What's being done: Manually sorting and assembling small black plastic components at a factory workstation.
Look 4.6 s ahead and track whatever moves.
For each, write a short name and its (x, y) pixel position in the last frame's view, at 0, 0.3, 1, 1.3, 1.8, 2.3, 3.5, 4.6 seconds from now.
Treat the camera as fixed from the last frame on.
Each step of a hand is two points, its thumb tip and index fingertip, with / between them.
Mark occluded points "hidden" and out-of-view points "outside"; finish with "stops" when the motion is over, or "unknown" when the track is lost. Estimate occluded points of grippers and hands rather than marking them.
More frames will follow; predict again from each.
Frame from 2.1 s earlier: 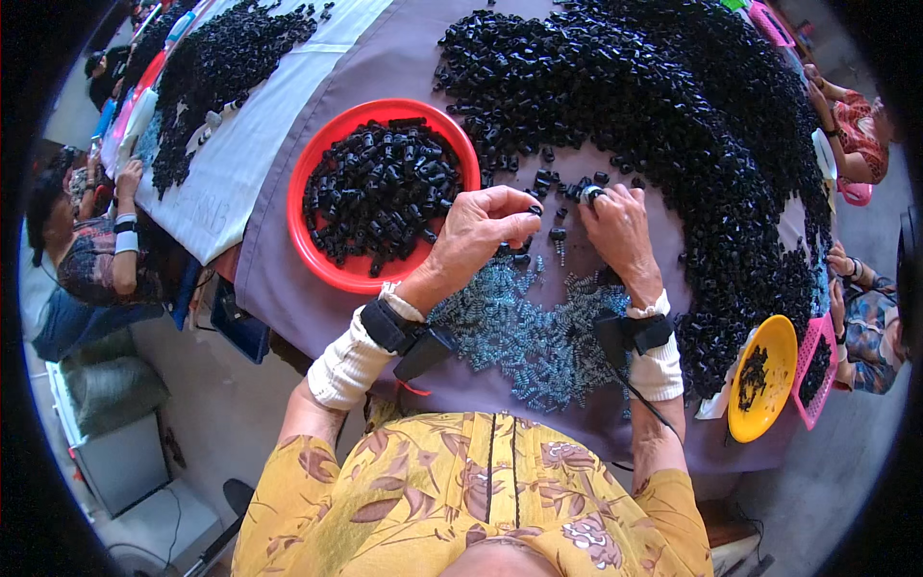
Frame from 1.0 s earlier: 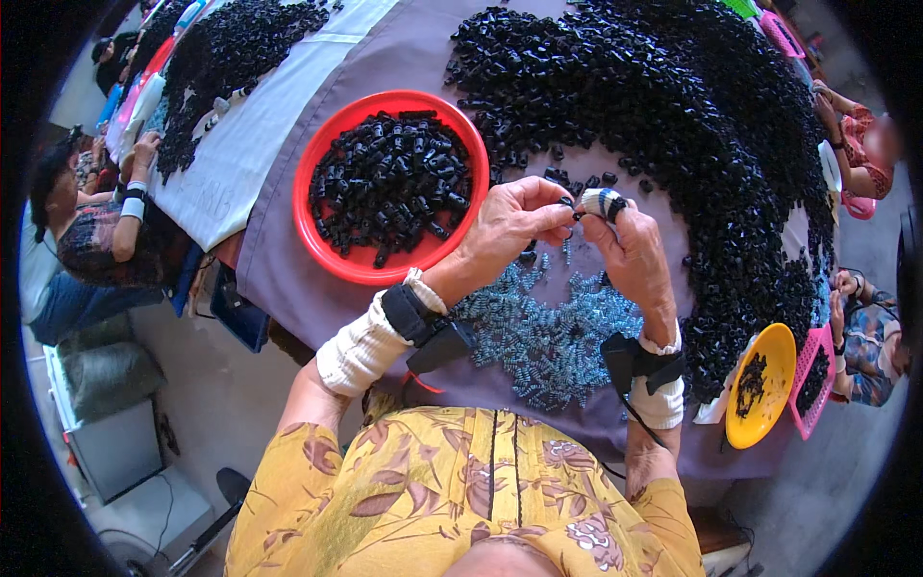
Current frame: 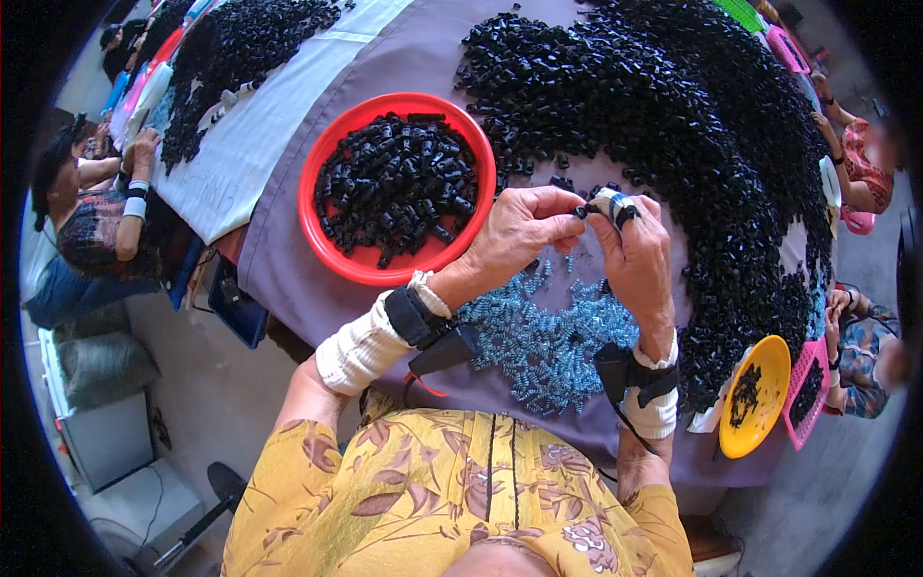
left hand: (580, 222)/(586, 210) (580, 225)/(585, 213) (576, 226)/(581, 214) (574, 228)/(580, 215) (570, 228)/(580, 216) (569, 228)/(582, 217) (578, 214)/(585, 234) (587, 224)/(598, 239)
right hand: (594, 218)/(601, 207) (592, 220)/(599, 211) (590, 222)/(603, 217) (590, 220)/(604, 219) (589, 224)/(598, 213) (590, 227)/(596, 219) (579, 232)/(600, 225) (584, 237)/(602, 241)

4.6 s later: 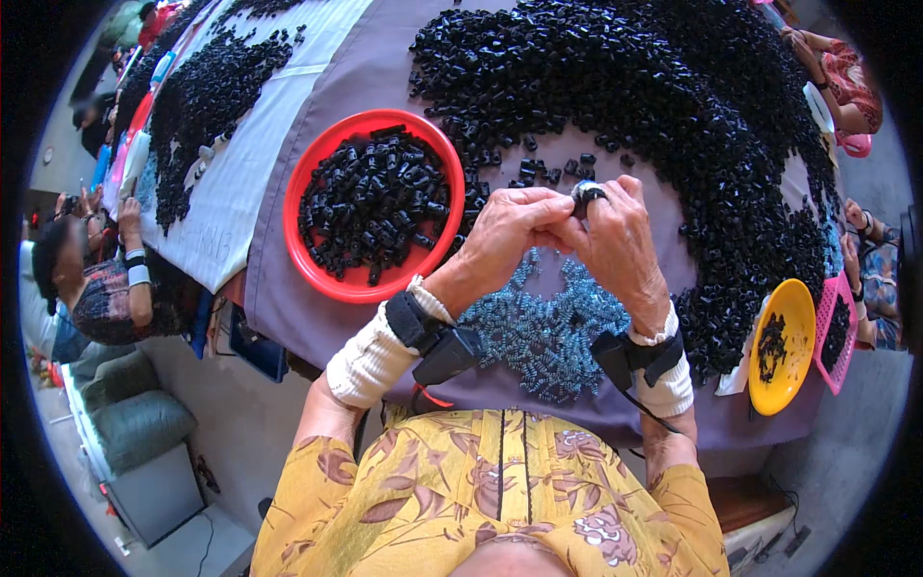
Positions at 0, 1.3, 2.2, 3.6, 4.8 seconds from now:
left hand: (560, 203)/(575, 216) (556, 211)/(565, 230) (408, 159)/(424, 162) (500, 189)/(510, 209) (518, 186)/(531, 191)
right hand: (561, 216)/(582, 216) (549, 228)/(573, 229) (639, 189)/(648, 186) (618, 181)/(632, 180) (560, 218)/(578, 215)

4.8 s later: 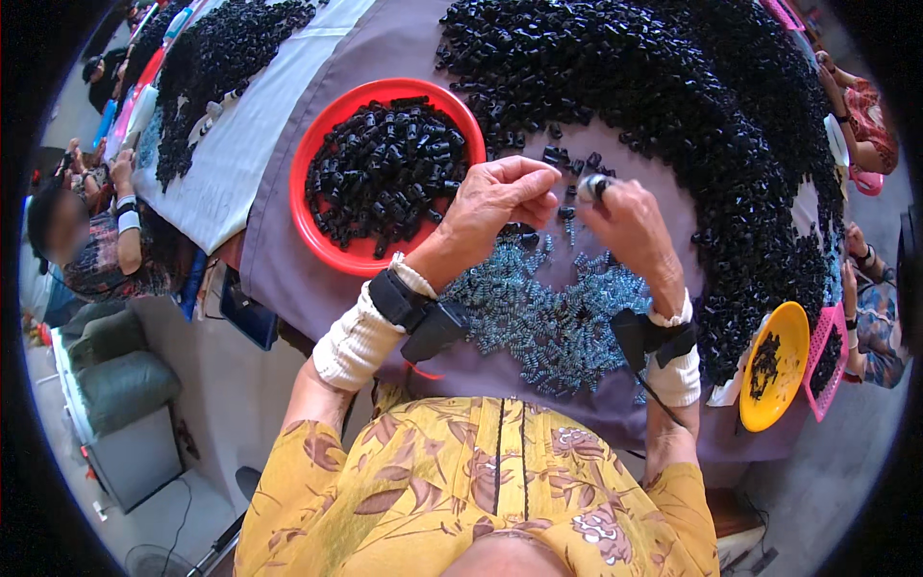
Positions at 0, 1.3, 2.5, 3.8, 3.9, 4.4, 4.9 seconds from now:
left hand: (544, 172)/(556, 179) (556, 199)/(563, 200) (575, 227)/(570, 233) (553, 192)/(569, 185) (554, 189)/(568, 187) (554, 182)/(568, 201) (558, 186)/(570, 201)
right hand: (581, 209)/(598, 209) (591, 225)/(601, 228) (597, 215)/(604, 206) (590, 224)/(598, 218) (591, 223)/(599, 219) (582, 223)/(593, 218) (583, 222)/(591, 218)

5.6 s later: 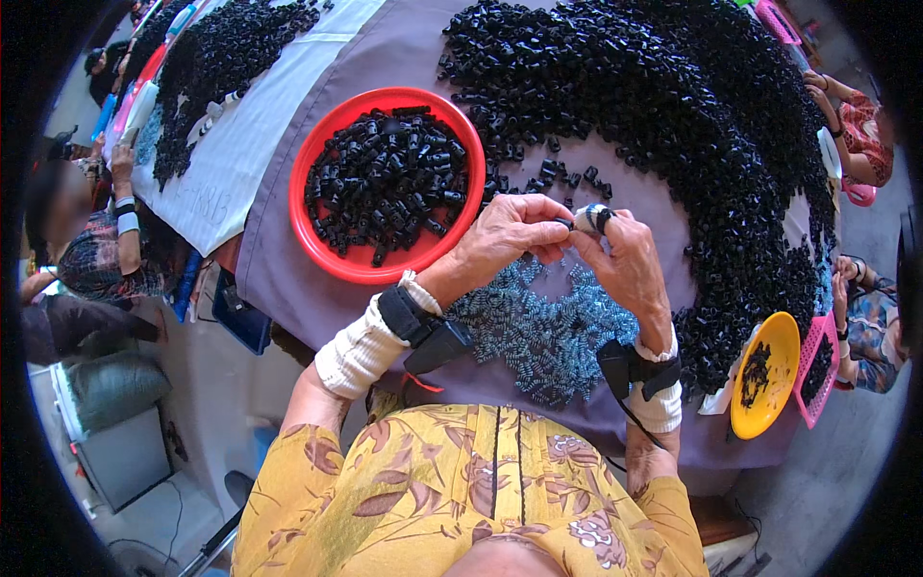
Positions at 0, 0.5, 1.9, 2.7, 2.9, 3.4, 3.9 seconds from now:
small black plastic part: (564, 224) (564, 236) (568, 235) (532, 192) (526, 192) (540, 192) (565, 170)
right hand: (575, 238)/(584, 237) (570, 250)/(584, 248) (568, 247)/(582, 244) (575, 219)/(585, 217) (577, 203)/(587, 204) (573, 206)/(579, 201) (592, 187)/(595, 175)

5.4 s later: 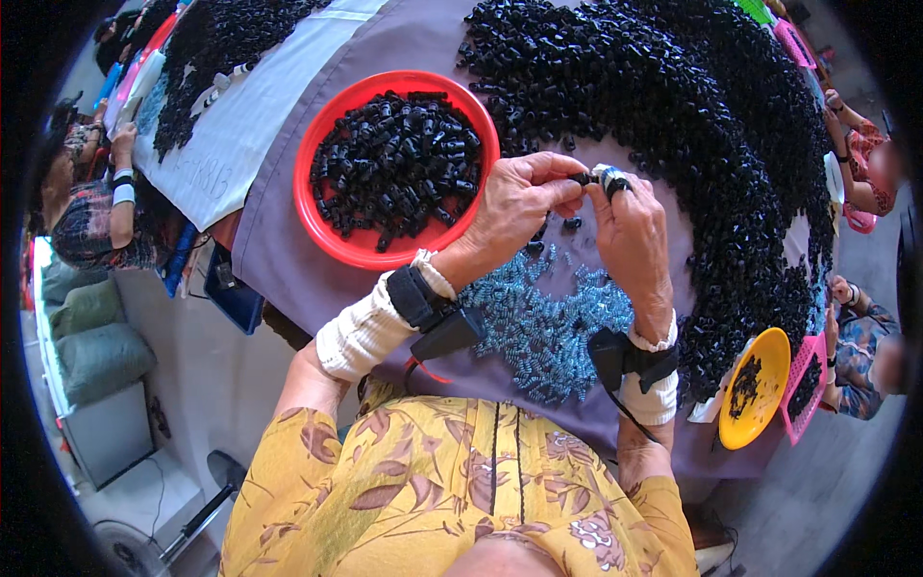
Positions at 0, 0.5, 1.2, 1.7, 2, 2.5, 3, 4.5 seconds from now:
left hand: (575, 187)/(584, 172) (572, 194)/(583, 183) (563, 182)/(571, 185) (552, 187)/(566, 209) (535, 182)/(551, 213) (556, 225)/(564, 244) (450, 167)/(481, 189) (541, 191)/(548, 197)
right hand: (595, 188)/(601, 190) (593, 200)/(598, 199) (571, 198)/(583, 196) (553, 209)/(580, 209) (550, 211)/(576, 217) (541, 237)/(565, 227) (576, 215)/(603, 187) (564, 258)/(577, 257)

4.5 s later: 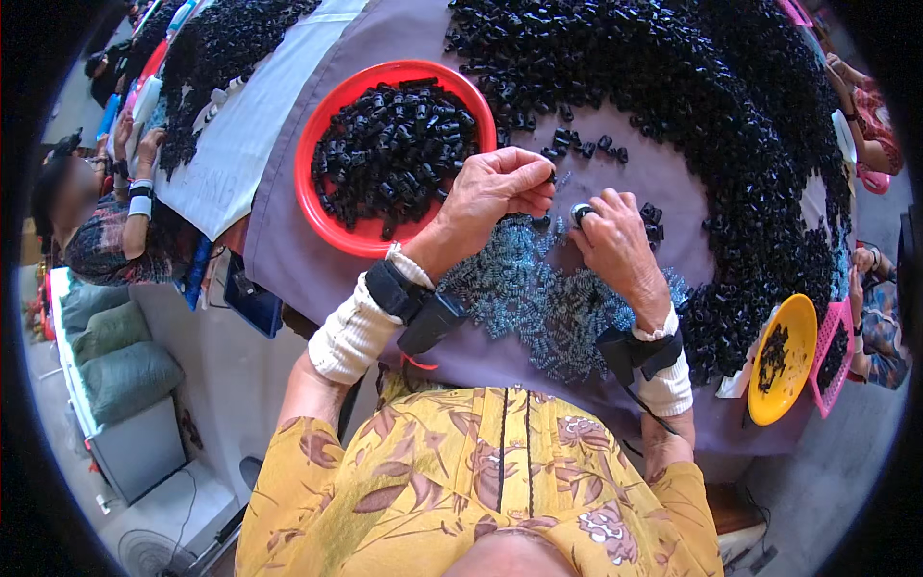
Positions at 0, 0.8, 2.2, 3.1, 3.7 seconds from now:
small black plastic part: (551, 176) (567, 201) (541, 176) (552, 173) (578, 179)
left hand: (540, 163)/(549, 169) (562, 199)/(569, 195) (530, 178)/(539, 172) (543, 175)/(551, 171) (573, 181)/(577, 175)
right hand: (573, 231)/(587, 229) (573, 208)/(578, 192) (574, 156)/(582, 155) (589, 186)/(598, 180) (595, 192)/(602, 187)

